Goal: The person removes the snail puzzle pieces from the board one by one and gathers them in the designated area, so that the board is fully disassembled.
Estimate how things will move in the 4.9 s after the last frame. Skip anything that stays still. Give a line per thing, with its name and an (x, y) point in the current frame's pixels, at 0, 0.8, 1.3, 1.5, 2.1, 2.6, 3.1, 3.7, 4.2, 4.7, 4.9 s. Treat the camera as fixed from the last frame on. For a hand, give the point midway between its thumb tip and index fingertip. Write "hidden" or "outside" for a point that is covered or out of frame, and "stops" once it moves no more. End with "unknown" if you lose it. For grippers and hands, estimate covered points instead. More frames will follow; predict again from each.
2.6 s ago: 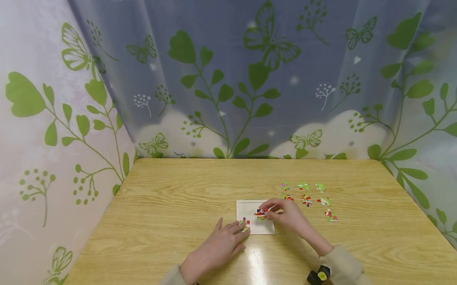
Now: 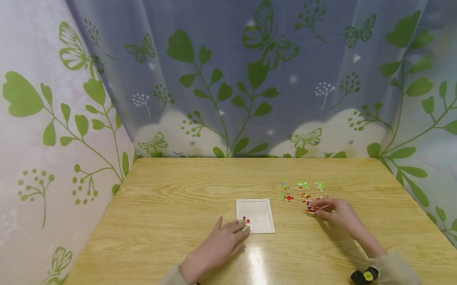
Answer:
right hand: (308, 206) (307, 208) (305, 197) (303, 194) (280, 194) (261, 201) (249, 207) (245, 210) (244, 211) (243, 216) (244, 216)

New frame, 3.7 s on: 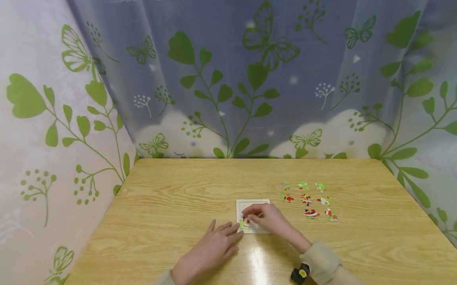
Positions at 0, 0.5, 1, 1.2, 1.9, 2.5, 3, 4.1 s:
green corner puzzle piece with red spot: (244, 223) (244, 222) (244, 223) (244, 223) (251, 209) (267, 205) (284, 203) (289, 212)
right hand: (245, 211) (244, 211) (243, 216) (243, 216) (248, 203) (264, 198) (280, 196) (285, 205)

